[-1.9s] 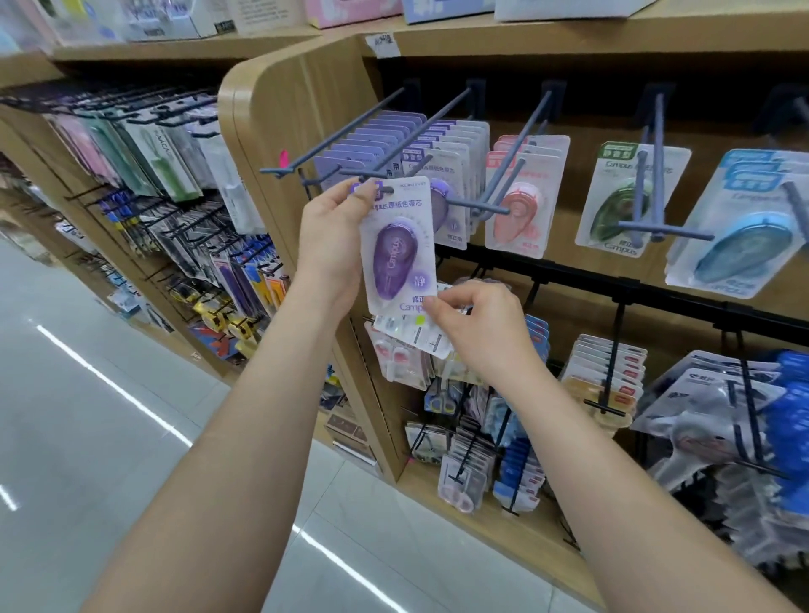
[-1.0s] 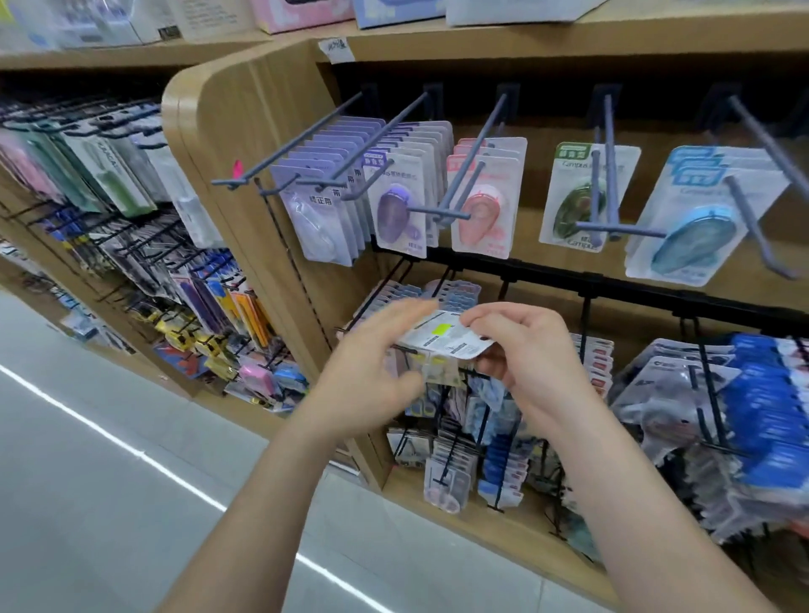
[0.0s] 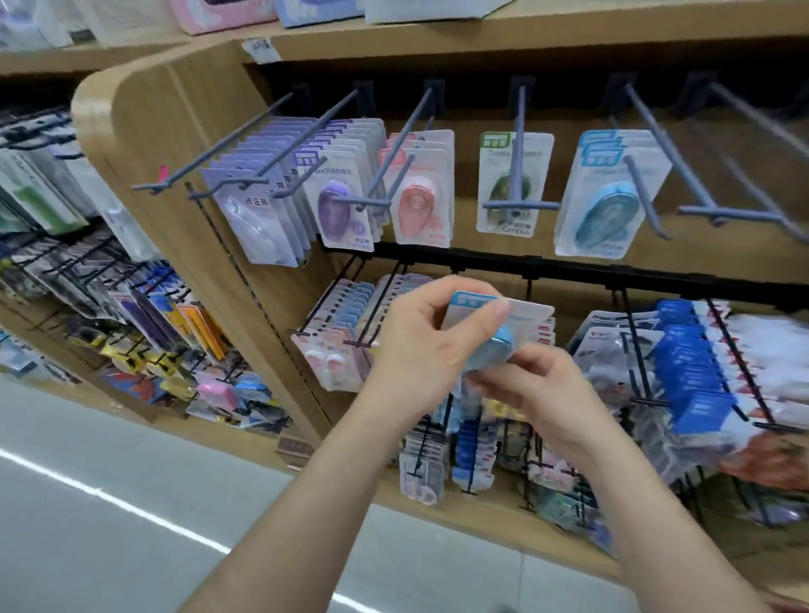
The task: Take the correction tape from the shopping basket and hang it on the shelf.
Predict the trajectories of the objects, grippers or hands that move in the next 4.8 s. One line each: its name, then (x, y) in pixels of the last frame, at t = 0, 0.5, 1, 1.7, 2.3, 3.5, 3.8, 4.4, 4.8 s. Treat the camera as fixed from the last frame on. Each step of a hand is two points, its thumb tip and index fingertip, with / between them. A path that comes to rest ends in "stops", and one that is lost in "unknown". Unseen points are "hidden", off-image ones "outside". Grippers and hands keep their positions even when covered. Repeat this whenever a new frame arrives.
blue Campus correction tape pack: (493, 335) (632, 296) (629, 290) (611, 272) (601, 201) hidden hidden hidden hidden
left hand: (503, 304)/(504, 309) (661, 246)/(666, 244) (664, 236)/(664, 224) (583, 260)/(603, 263) (558, 222)/(563, 224) outside outside outside outside
right hand: (479, 365)/(468, 353) (655, 316)/(615, 328) (660, 308)/(618, 321) (638, 303)/(627, 314) (672, 328)/(665, 313) outside outside outside outside

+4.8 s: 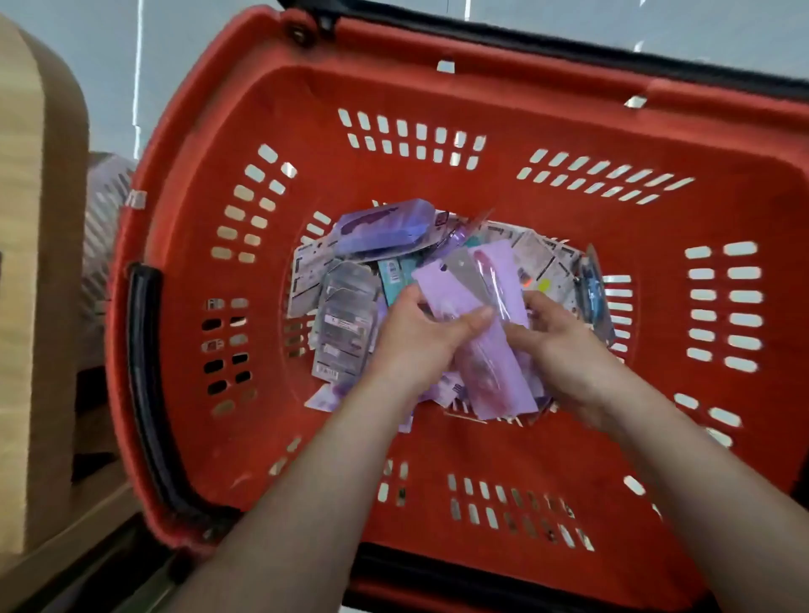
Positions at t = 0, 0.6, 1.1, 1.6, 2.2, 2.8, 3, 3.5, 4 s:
slim purple correction tape pack: hidden hidden hidden (384, 404) (440, 554) hidden hidden hidden hidden
slim purple correction tape pack: (406, 344) (406, 344) (426, 360) (441, 359) (558, 397) hidden hidden hidden hidden
slim pink correction tape pack: (473, 335) (537, 334) (512, 338) (578, 357) outside hidden hidden hidden hidden
left hand: (495, 313)/(460, 302) (425, 323)/(375, 319) (459, 333)/(405, 301) (414, 385)/(407, 332) (510, 484)/(489, 355) unknown
right hand: (486, 325)/(489, 302) (512, 334)/(535, 317) (495, 337)/(504, 330) (551, 341)/(619, 253) (619, 343)/outside unknown

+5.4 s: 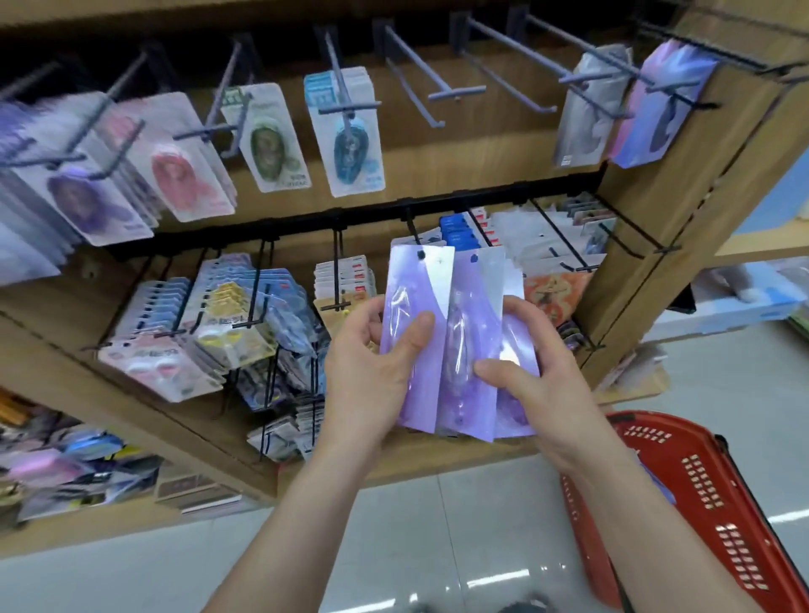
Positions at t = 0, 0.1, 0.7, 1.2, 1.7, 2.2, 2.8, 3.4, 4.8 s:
slim purple correction tape pack: (415, 336) (405, 315) (457, 195) (466, 179) (445, 147) (440, 63) stops
slim purple correction tape pack: (468, 344) (463, 327) (552, 201) (570, 181) (572, 186) (529, 176) (503, 161) (443, 144) (510, 33)
slim purple correction tape pack: (514, 367) (511, 350) (587, 221) (596, 201) (595, 210) (586, 204) (578, 194) (574, 186) (486, 180)
left hand: (429, 314)/(413, 302) (414, 289)/(405, 282) (442, 198)/(430, 176) (442, 236)/(425, 178) (428, 193)/(407, 169) (470, 249)/(449, 229) (452, 216)/(429, 167) (417, 198)/(398, 163) (455, 225)/(440, 201)
right hand: (473, 368)/(488, 304) (469, 356)/(480, 292) (507, 270)/(527, 198) (507, 258)/(525, 190) (513, 251)/(515, 190) (518, 251)/(533, 191) (506, 244)/(526, 188) (514, 240)/(548, 152) (503, 246)/(511, 196)

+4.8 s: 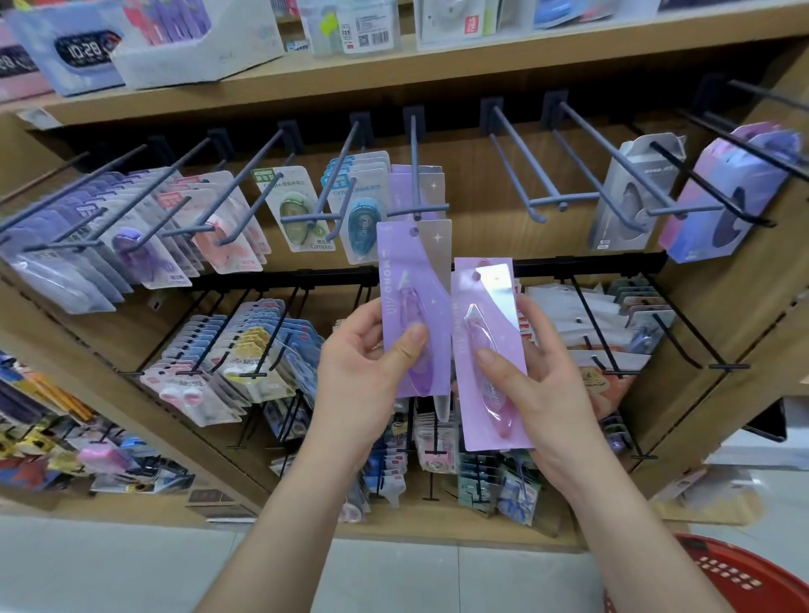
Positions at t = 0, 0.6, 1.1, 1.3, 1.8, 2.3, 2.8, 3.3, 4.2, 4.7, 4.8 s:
slim purple correction tape pack: (416, 310) (417, 286) (417, 238) (424, 235) stops
slim pink correction tape pack: (489, 354) (481, 356) (474, 353) (459, 362) (446, 343) (440, 394) (485, 455) (490, 450) (488, 400) (484, 383) (487, 378)
slim pink correction tape pack: hidden hidden hidden (422, 279) (495, 323) hidden (547, 335) (544, 308) (528, 246) (527, 203) (540, 177)
left hand: (421, 329)/(415, 298) (417, 276)/(396, 229) (417, 270)/(413, 253) (429, 295)/(428, 291) (430, 285)/(447, 280) (447, 332)/(452, 327) (481, 400)/(494, 397) (491, 395)/(504, 386) (486, 336)/(494, 329) (471, 325)/(480, 319) (476, 318)/(486, 316)
right hand: (477, 355)/(509, 293) (467, 339)/(470, 304) (459, 354)/(510, 274) (436, 365)/(473, 289) (518, 362)/(529, 314) (555, 342)/(569, 302) (568, 235)/(561, 262) (548, 217)/(552, 215) (511, 304)/(496, 325) (521, 271)/(537, 248) (520, 284)/(549, 259)

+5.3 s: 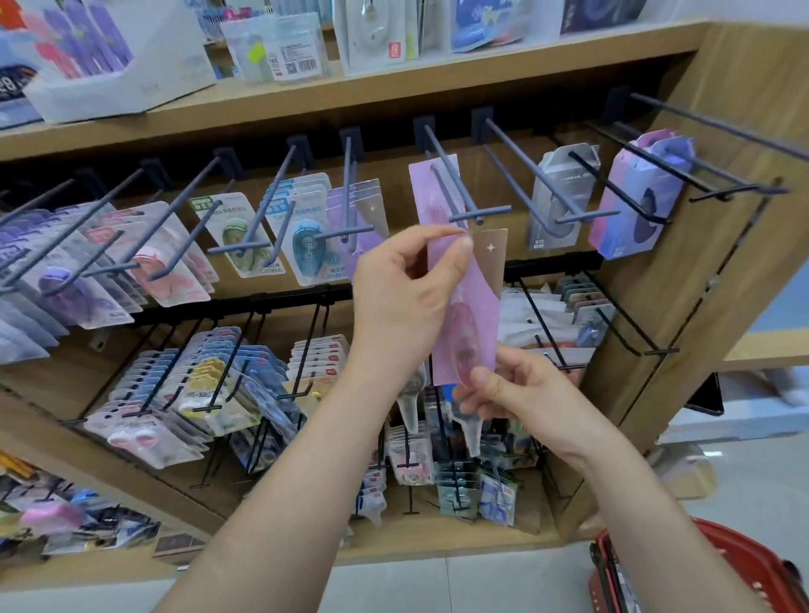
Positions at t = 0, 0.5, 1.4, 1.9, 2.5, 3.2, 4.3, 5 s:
slim pink correction tape pack: (465, 308) (469, 303) (451, 273) (444, 236) hidden hidden hidden hidden
teal correction tape box: hidden hidden hidden hidden outside outside outside (740, 608)
left hand: (462, 241)/(471, 235) (462, 221)/(472, 215) (455, 268)/(454, 264) (453, 279)/(448, 287) (587, 541)/(612, 554) outside outside (745, 611)/outside
right hand: (471, 373)/(455, 372) (479, 370)/(461, 360) (478, 333)/(463, 335) (551, 376)/(532, 367) outside outside outside outside

